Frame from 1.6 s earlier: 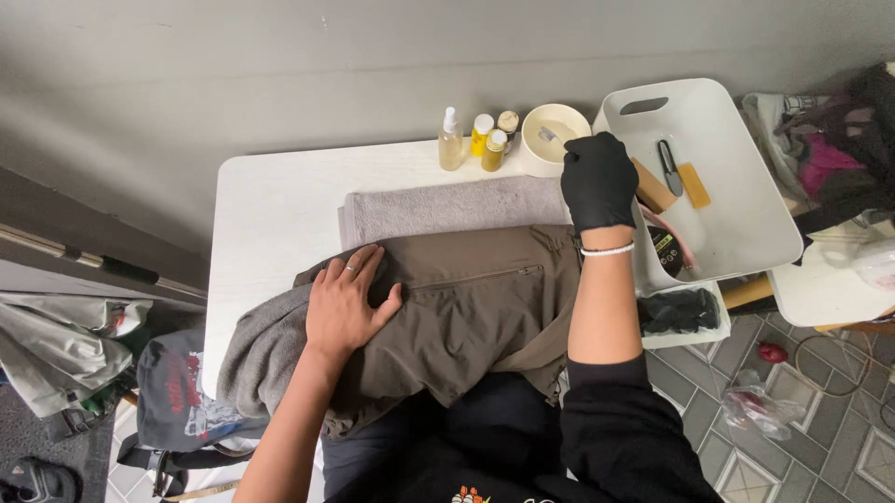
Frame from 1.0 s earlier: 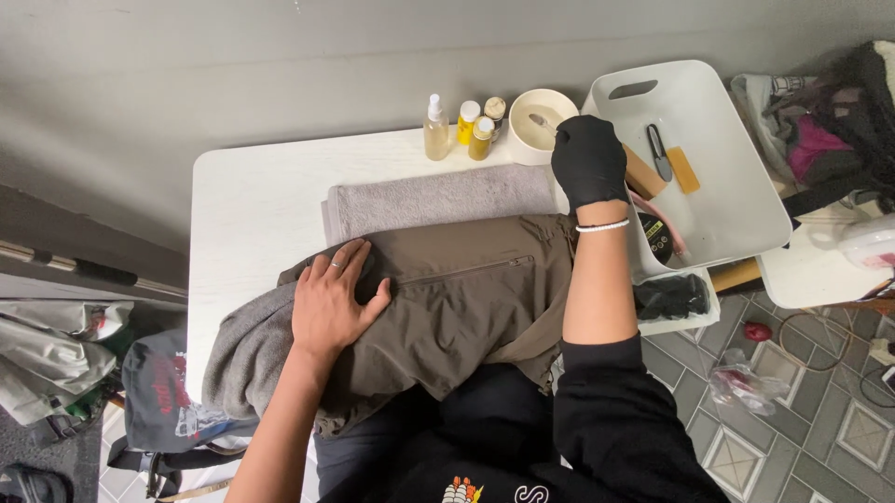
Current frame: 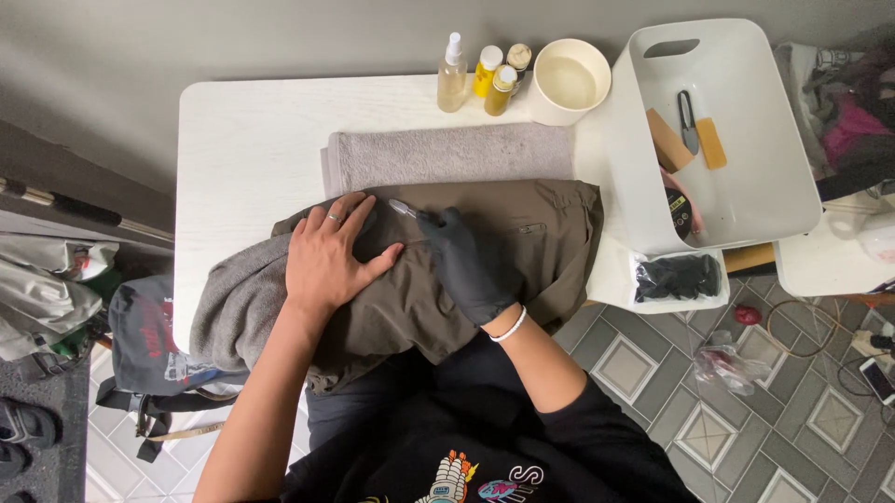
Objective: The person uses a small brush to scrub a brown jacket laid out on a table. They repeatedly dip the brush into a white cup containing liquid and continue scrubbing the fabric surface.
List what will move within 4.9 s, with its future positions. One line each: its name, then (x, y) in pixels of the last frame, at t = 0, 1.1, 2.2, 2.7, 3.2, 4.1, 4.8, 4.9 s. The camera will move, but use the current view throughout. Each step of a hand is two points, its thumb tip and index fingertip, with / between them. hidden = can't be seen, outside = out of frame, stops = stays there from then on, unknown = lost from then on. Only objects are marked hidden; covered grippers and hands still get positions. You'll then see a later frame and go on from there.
right hand: (424, 240)/(418, 232) (428, 247)/(415, 218) (425, 250)/(412, 225) (425, 253)/(412, 221) (425, 245)/(416, 217) (434, 255)/(426, 227) (420, 239)/(409, 217) (427, 227)/(418, 203)

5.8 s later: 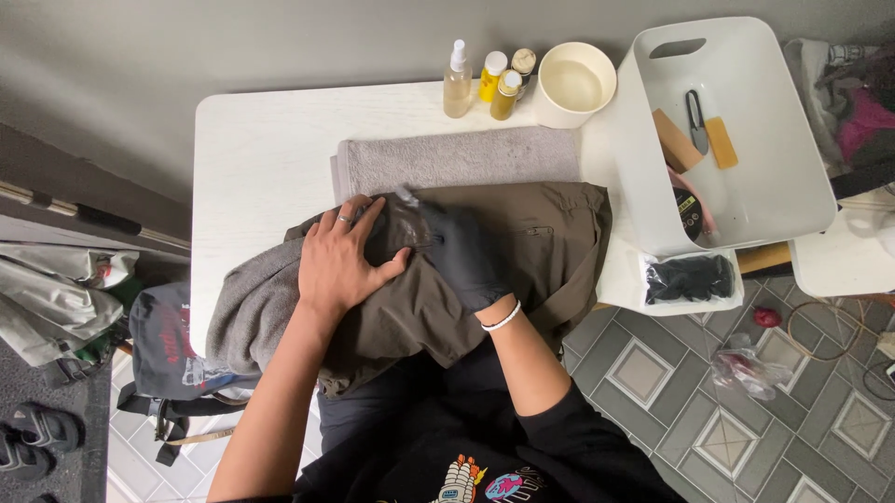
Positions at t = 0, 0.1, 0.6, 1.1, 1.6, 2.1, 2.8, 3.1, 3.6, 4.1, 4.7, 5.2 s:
small clear toothbrush: (414, 201) (423, 198) (433, 238) (434, 224) (414, 246) (414, 245) (431, 260) (403, 243) (401, 241) (406, 239) (432, 237) (433, 228)
left hand: (405, 256)/(381, 204) (406, 257)/(382, 205) (407, 256)/(380, 203) (406, 257)/(381, 202) (378, 237)/(384, 200) (377, 238)/(382, 200) (377, 239)/(382, 200) (375, 239)/(380, 200) (374, 240)/(380, 198) (375, 239)/(381, 199) (408, 247)/(378, 199) (409, 250)/(380, 198)
right hand: (425, 225)/(407, 205) (434, 225)/(422, 210) (453, 272)/(438, 247) (450, 254)/(440, 225) (426, 266)/(446, 282) (431, 270)/(418, 249) (450, 273)/(445, 266) (426, 268)/(408, 251) (418, 265)/(402, 242) (427, 267)/(411, 234) (450, 265)/(437, 236) (445, 261)/(436, 231)

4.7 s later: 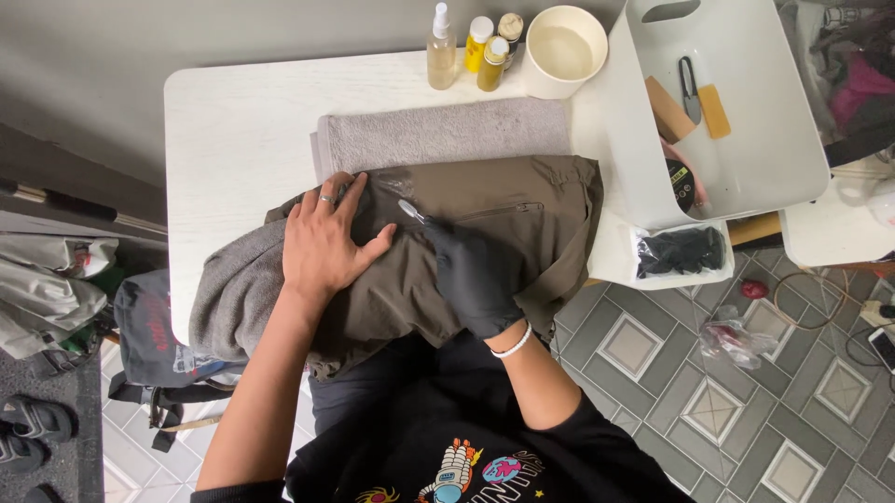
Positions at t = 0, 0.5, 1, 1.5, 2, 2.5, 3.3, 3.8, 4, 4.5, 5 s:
small clear toothbrush: (418, 217) (420, 208) (419, 202) (399, 192) (450, 156) stops
darker grey towel: (236, 293) (236, 293) (236, 293) (236, 293) (240, 289) (273, 276) (265, 279) (251, 282) (277, 283) (225, 281) (265, 269)
left hand: (394, 228)/(361, 178) (395, 231)/(363, 178) (394, 232)/(363, 178) (382, 223)/(356, 175) (333, 192)/(333, 177) (402, 197)/(408, 182) (392, 194)/(400, 179) (367, 213)/(371, 203) (430, 247)/(429, 240) (301, 188)/(301, 167) (384, 184)/(389, 170)
right hand: (438, 246)/(424, 216) (433, 241)/(423, 211) (432, 232)/(424, 201) (421, 224)/(405, 191) (453, 180)/(451, 161) (460, 183)/(454, 159) (462, 181)/(461, 155) (465, 179)/(465, 157) (459, 178)/(461, 159) (467, 185)/(461, 157) (465, 184)/(458, 158)

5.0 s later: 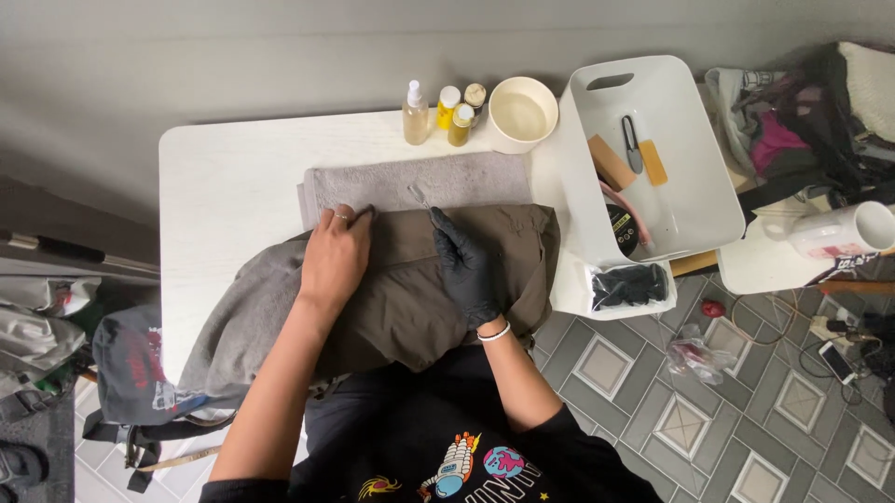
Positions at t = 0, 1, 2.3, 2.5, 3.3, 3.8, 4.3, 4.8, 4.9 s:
small clear toothbrush: (425, 203) (520, 145) (508, 142) (451, 223) (427, 275) (423, 279) (433, 271) (449, 215) (457, 208)
darker grey towel: (255, 312) (252, 313) (252, 313) (252, 313) (252, 313) (252, 313) (252, 313) (228, 325) (221, 329)
left hand: (365, 229)/(369, 217) (423, 281)/(427, 257) (414, 262)/(387, 220) (414, 271)/(381, 226) (426, 299)/(383, 228) (427, 300)/(381, 228) (425, 296)/(382, 229) (302, 258)/(286, 240) (292, 251)/(290, 237)
right hand: (438, 232)/(431, 210) (512, 184)/(524, 154) (530, 173)/(520, 154) (469, 247)/(456, 228) (449, 301)/(436, 279) (444, 301)/(435, 285) (444, 289)/(441, 271) (465, 242)/(459, 222) (468, 237)/(466, 219)

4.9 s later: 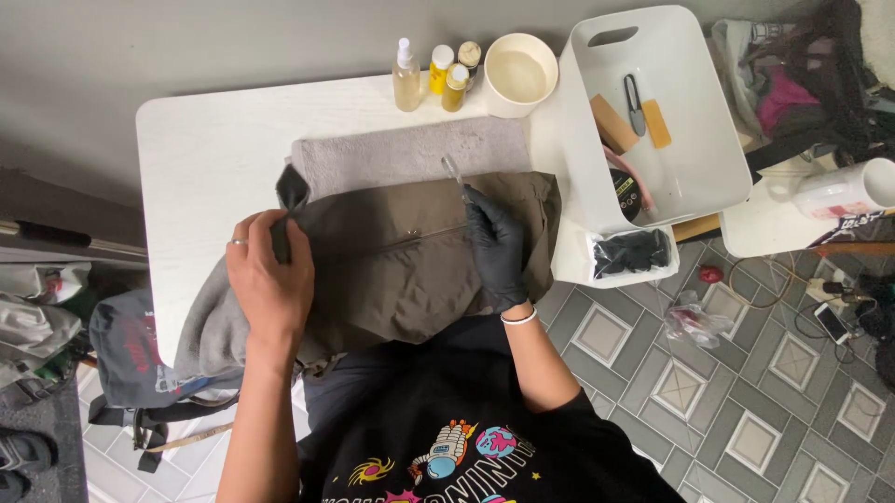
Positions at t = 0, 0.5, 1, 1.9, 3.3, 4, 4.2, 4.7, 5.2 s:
small clear toothbrush: (457, 177) (454, 186) (451, 187) (424, 226) (424, 227) (413, 215) (435, 198) (517, 88) (522, 78)
darker grey towel: (217, 307) (282, 295) (254, 289) stops
left hand: (286, 225)/(283, 211) (408, 256)/(422, 233) (331, 227)/(337, 203) (413, 261)/(380, 204) stops
right hand: (469, 207)/(466, 188) (465, 210)/(465, 192) (454, 216)/(456, 194) (445, 248)/(430, 231) (441, 239)/(433, 238) (438, 234)/(425, 222) (445, 221)/(439, 199) (530, 94)/(525, 88) (534, 78)/(534, 81)

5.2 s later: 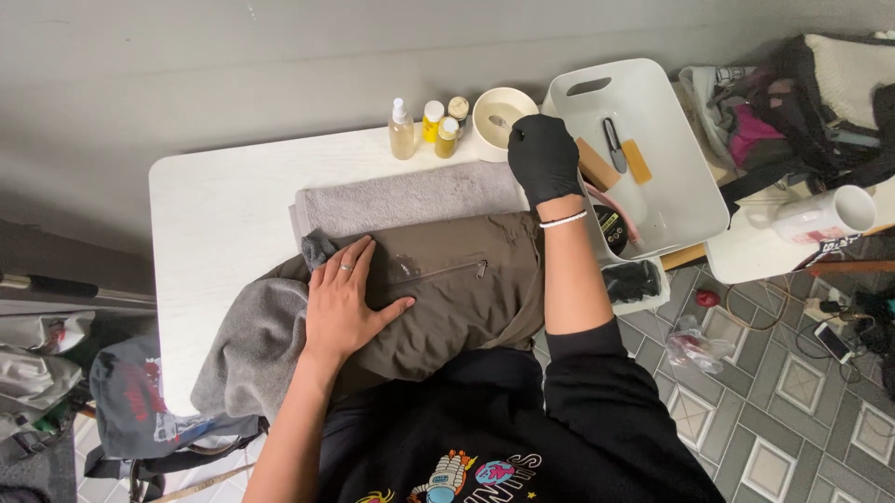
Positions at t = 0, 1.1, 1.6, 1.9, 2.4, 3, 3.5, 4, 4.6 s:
small clear toothbrush: (505, 124) (406, 262) (421, 241) (402, 252) (407, 235) (391, 243) (403, 245) (397, 242) (406, 244)
right hand: (516, 124)/(517, 126) (427, 270)/(417, 269) (435, 264)/(429, 252) (415, 264)/(416, 276) (414, 259)/(416, 253) (390, 257)/(393, 250) (415, 264)/(409, 255) (410, 265)/(404, 246) (422, 262)/(413, 248)

